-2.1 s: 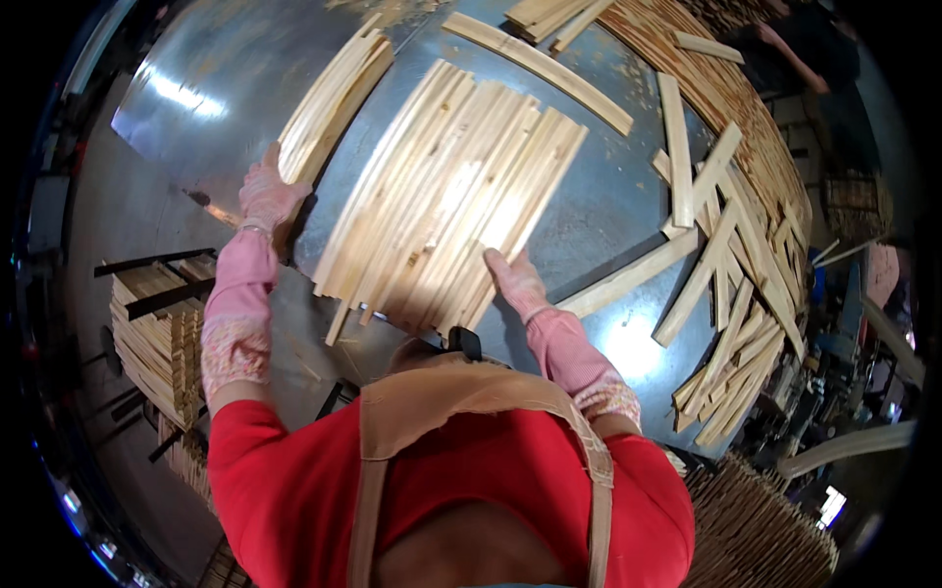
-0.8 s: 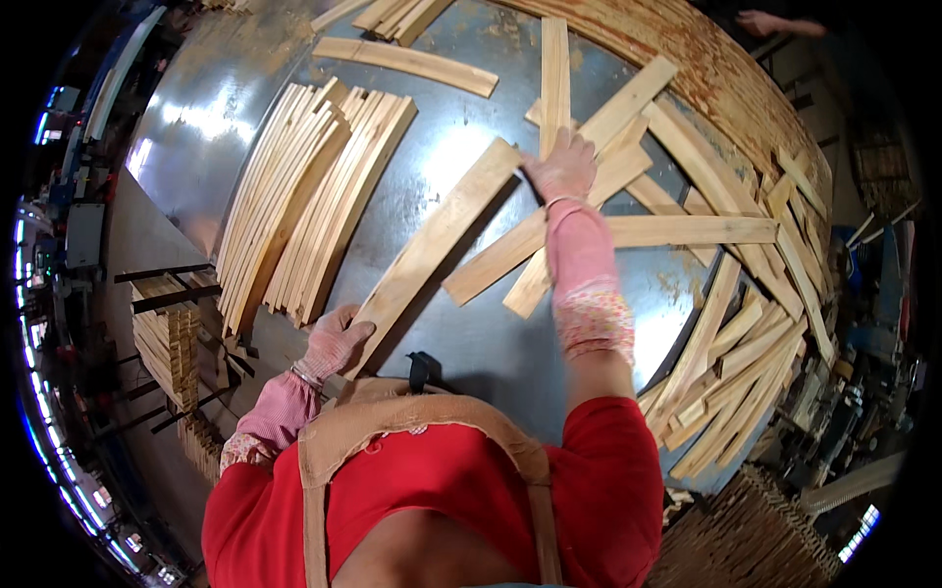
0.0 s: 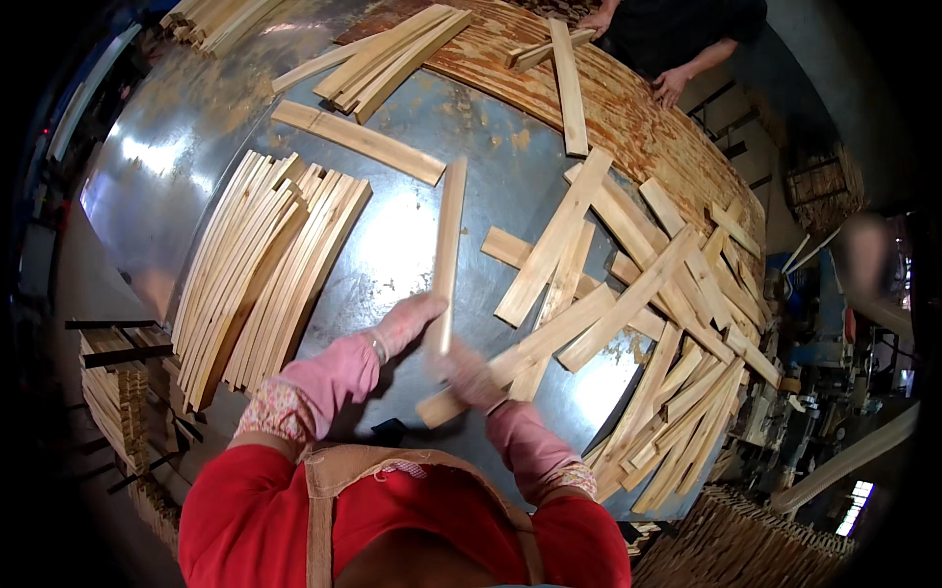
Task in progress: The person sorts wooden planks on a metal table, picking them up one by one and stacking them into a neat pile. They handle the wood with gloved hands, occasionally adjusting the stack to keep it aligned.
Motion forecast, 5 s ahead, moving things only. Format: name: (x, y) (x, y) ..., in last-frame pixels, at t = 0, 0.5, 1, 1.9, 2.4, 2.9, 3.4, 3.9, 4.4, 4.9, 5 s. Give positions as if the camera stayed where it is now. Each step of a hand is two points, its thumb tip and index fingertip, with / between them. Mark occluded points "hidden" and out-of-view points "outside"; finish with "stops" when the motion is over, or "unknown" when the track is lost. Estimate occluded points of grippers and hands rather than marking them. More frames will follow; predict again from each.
pale wooden plank: (449, 253) (317, 297) (317, 297) hidden hidden hidden hidden hidden hidden hidden hidden
pale wooden plank: (358, 141) (340, 137) (417, 246) (317, 313) hidden hidden hidden hidden hidden hidden hidden
pale wooden plank: (555, 235) (555, 235) (555, 235) (444, 328) (334, 309) (347, 312) (347, 312) (326, 294) hidden hidden hidden
pale wooden plank: (523, 353) (523, 353) (523, 353) (522, 380) (515, 378) (407, 340) (360, 325) (314, 317) hidden hidden hidden
pale wooden plank: (559, 301) (559, 301) (559, 301) (559, 301) (559, 301) (560, 300) (409, 330) (372, 327) (353, 294) stops
long pale wooden plank: hidden hidden hidden hidden hidden hidden (610, 270) (610, 270) (524, 187) (461, 264) (450, 263)
left hand: (446, 303)/(444, 305) (293, 389)/(275, 355) (325, 372)/(307, 342) (420, 357)/(427, 355) (320, 365)/(309, 341) (367, 387)/(359, 371) (346, 388)/(335, 365) (319, 413)/(313, 387) (319, 387)/(321, 361) (456, 334)/(465, 334) (446, 335)/(451, 331)
right hand: (437, 354)/(436, 334) (396, 181)/(407, 151) (435, 310)/(431, 316) (457, 361)/(478, 341) (498, 371)/(533, 364) (530, 361)/(561, 349) (400, 363)/(410, 349) (354, 354)/(372, 344) (563, 221)/(574, 189) (549, 225)/(559, 222) (585, 217)/(605, 195)

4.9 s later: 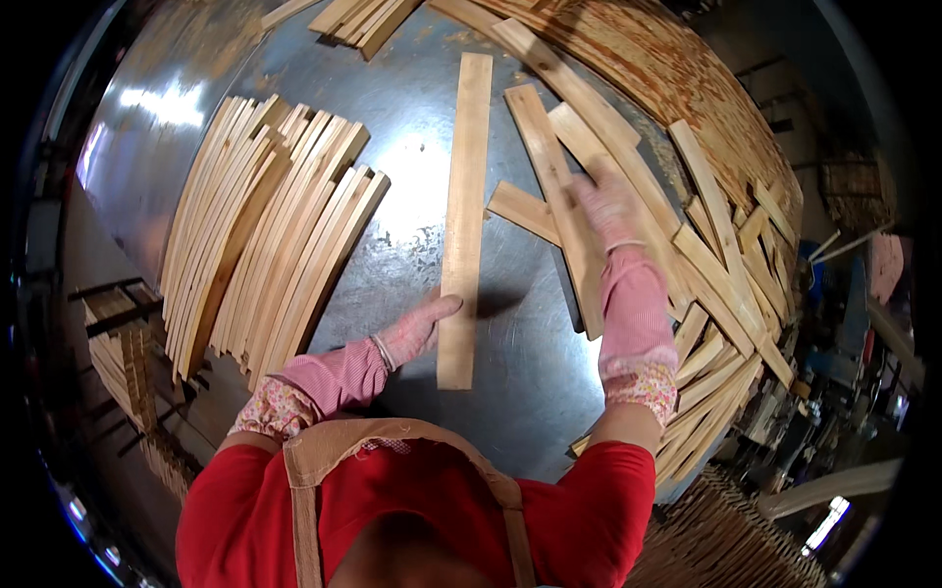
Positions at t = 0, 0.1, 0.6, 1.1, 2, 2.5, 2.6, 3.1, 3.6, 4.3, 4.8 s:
long pale wooden plank: (467, 220) (454, 218) (426, 248) (406, 287) (397, 277) (408, 268) (396, 275) (421, 196) (437, 25) (490, 11) outside
pale wooden plank: (559, 203) (559, 203) (559, 203) (528, 301) (346, 263) hidden hidden hidden hidden hidden hidden
long pale wooden plank: (603, 169) (608, 180) (580, 212) (558, 251) hidden hidden hidden hidden hidden hidden hidden
pale wooden plank: (537, 218) (537, 218) (537, 218) (537, 218) (529, 295) (517, 324) (517, 324) (435, 190) (452, 29) (499, 16) outside
left hand: (456, 301)/(469, 298) (446, 300)/(453, 293) (401, 302)/(418, 279) (391, 350)/(393, 320) (354, 362)/(354, 319) (405, 348)/(411, 306) (396, 354)/(401, 309) (386, 333)/(392, 283) (408, 110)/(398, 93) (444, 73)/(433, 55) outside
right hand: (576, 181)/(588, 178) (618, 175)/(643, 153) (572, 284)/(601, 271) (490, 331)/(540, 297) (516, 323)/(554, 297) (406, 334)/(420, 312) (455, 331)/(474, 300) (404, 280)/(411, 270) (419, 280)/(430, 258) (411, 285)/(422, 261) (411, 286)/(419, 263)

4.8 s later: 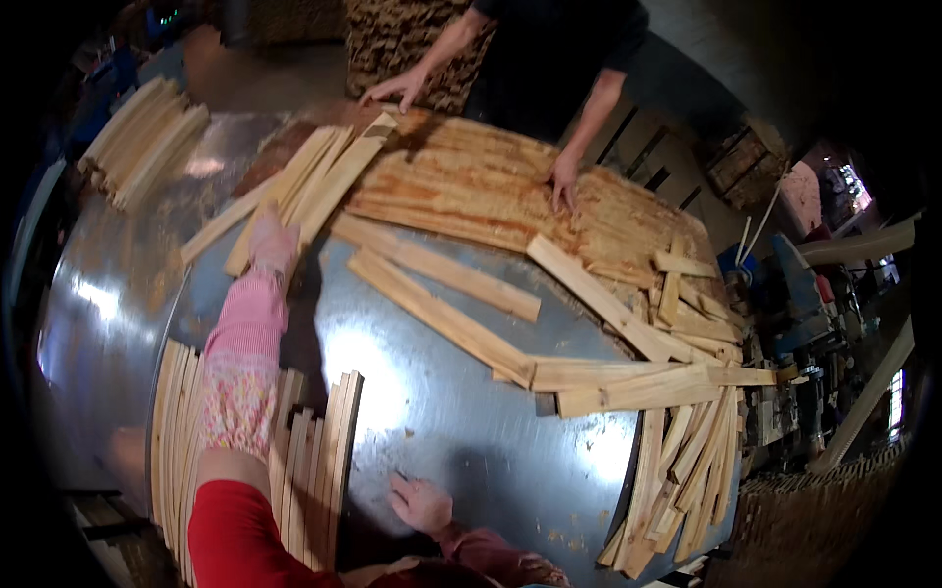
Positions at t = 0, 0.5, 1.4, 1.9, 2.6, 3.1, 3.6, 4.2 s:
long pale wooden plank: (327, 191) (314, 220) hidden hidden hidden hidden hidden hidden
pale wooden plank: (334, 194) (321, 224) hidden hidden hidden hidden hidden hidden
tan wooden plank: (439, 316) (388, 328) (391, 210) (282, 144) (407, 440) (390, 457) (345, 481) (343, 491)
long brownish wooden plank: (439, 268) (439, 268) (394, 314) (528, 338) (521, 348) stops
left hand: (290, 225)/(274, 208) (349, 317)/(376, 296) (327, 223)/(318, 187) (306, 255)/(286, 204) (402, 471)/(385, 459) (378, 518)/(362, 509) (331, 552)/(316, 538) (326, 564)/(301, 536)
right hand: (391, 493)/(391, 473) (412, 420)/(415, 393) (419, 380)/(441, 356) (556, 423)/(562, 411) (529, 428)/(552, 411) (525, 431)/(553, 412) (523, 438)/(542, 421) (521, 440)/(550, 415)

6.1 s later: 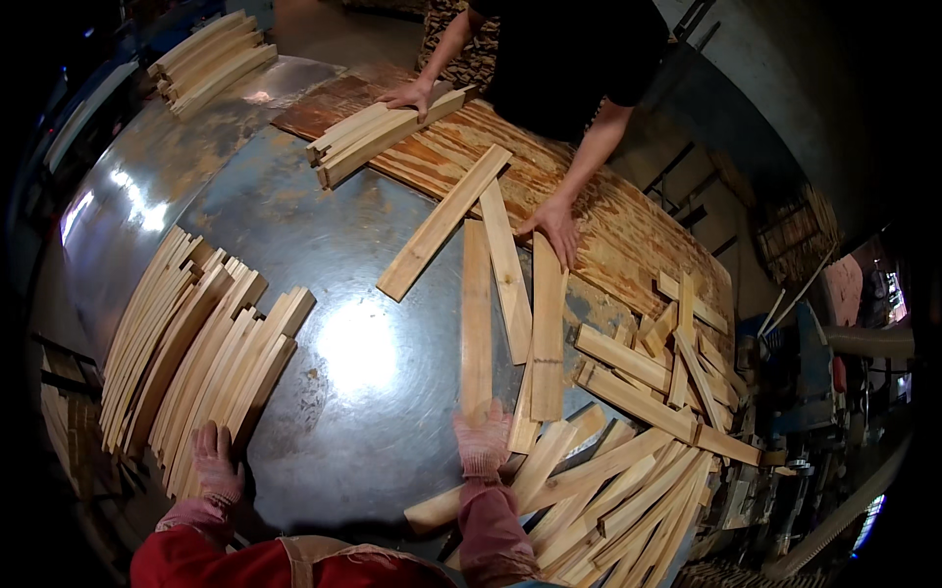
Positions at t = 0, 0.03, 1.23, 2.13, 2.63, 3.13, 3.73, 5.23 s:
long brownish wooden plank: (475, 323) (476, 323) (473, 357) (452, 332) (380, 405) (321, 408) (276, 386) hidden
pale wooden plank: (445, 220) (445, 220) (445, 220) (445, 220) (445, 220) (445, 220) (445, 220) (285, 415)
tan wooden plank: (548, 323) (548, 323) (548, 323) (548, 323) (548, 323) (548, 323) (495, 241) (444, 452)
left hand: (235, 466)/(220, 431) (235, 466)/(221, 431) (242, 458)/(226, 425) (245, 461)/(228, 429) (323, 471)/(320, 449) (274, 481)/(259, 463) (347, 422)/(346, 387) (276, 495)/(268, 470)
right hand: (454, 415)/(496, 403) (454, 415)/(495, 403) (455, 409)/(493, 397) (450, 410)/(489, 391) (370, 460)/(358, 453) (339, 485)/(334, 493) (438, 331)/(492, 307) (426, 542)/(405, 520)

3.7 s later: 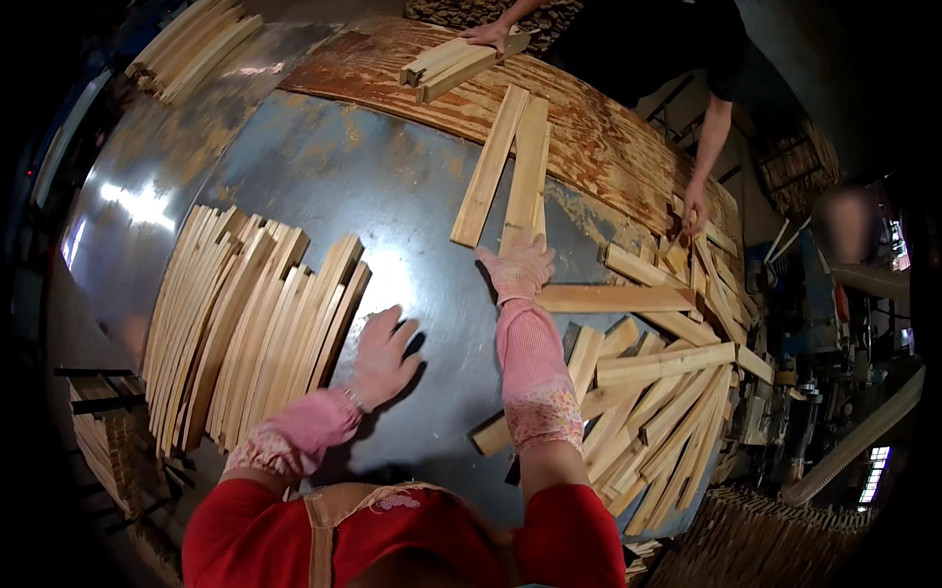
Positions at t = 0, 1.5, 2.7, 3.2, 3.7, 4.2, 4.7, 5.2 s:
pale wooden plank: (490, 165) (356, 361) hidden hidden hidden hidden hidden hidden
tan wooden plank: (525, 173) (497, 382) (587, 555) hidden hidden hidden hidden hidden
knotty pale wooden plank: hidden (436, 402) (434, 387) (420, 396) (329, 377) (328, 386) hidden hidden
knotty pale wooden plank: hidden (509, 253) (509, 253) (509, 253) (502, 289) (398, 402) (344, 375) hidden
wide wooden plank: hidden hidden hidden (561, 304) (561, 304) (523, 318) (511, 337) (556, 404)
left hand: (413, 357)/(410, 323) (345, 448)/(334, 424) (453, 421)/(430, 389) (399, 451)/(379, 437) (310, 458)/(286, 425) (382, 440)/(380, 429) (356, 447)/(346, 415) (626, 541)/(624, 514)
right hand: (486, 259)/(532, 234) (498, 463)/(474, 445) (567, 547)/(567, 545) (508, 561)/(505, 558) (490, 363)/(520, 338) (444, 430)/(478, 400) (511, 455)/(515, 428) (545, 553)/(562, 526)

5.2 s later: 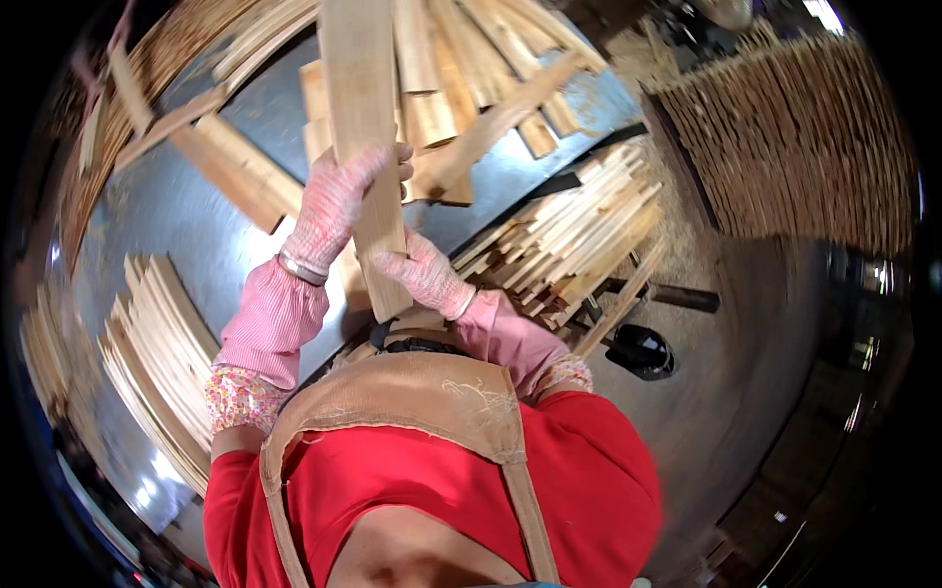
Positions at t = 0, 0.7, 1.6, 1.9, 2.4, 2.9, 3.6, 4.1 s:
wide wooden plank: (365, 147) (577, 234) hidden hidden hidden hidden hidden hidden
wide tan wooden plank: (493, 129) (493, 129) (609, 189) (615, 220) hidden hidden hidden hidden
knotty pale wooden plank: (258, 165) (258, 165) (258, 165) (258, 165) (258, 165) (194, 301) (185, 319) (131, 268)
long pale wooden plank: hidden hidden (520, 13) (520, 13) (520, 13) (520, 13) (236, 266) (257, 230)
left hand: (387, 153)/(386, 138) (385, 240)/(373, 220) (534, 246)/(544, 230) (537, 292)/(546, 261) (413, 272)/(402, 245) (263, 278)/(229, 281) (270, 341)/(240, 342) (185, 268)/(175, 273)
right hand: (384, 258)/(380, 218) (560, 207)/(564, 216) (579, 203)/(582, 202) (582, 219)/(607, 232) (573, 217)/(584, 207) (539, 278)/(540, 284) (299, 272)/(311, 246) (298, 224)/(308, 187)

